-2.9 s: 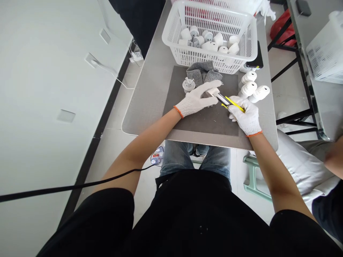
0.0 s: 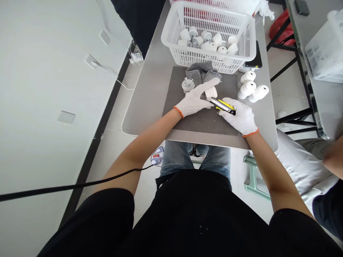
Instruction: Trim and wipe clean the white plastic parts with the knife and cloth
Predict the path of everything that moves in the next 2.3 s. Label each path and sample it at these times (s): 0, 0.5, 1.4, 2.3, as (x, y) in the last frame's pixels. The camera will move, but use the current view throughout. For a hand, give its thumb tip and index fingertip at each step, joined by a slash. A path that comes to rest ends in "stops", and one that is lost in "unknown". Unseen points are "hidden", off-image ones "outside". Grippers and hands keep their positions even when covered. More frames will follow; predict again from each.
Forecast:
yellow and black utility knife: (223, 106) (227, 102) stops
right hand: (221, 112)/(221, 99) (226, 108)/(225, 96) (225, 105)/(226, 96) (225, 105)/(227, 95)

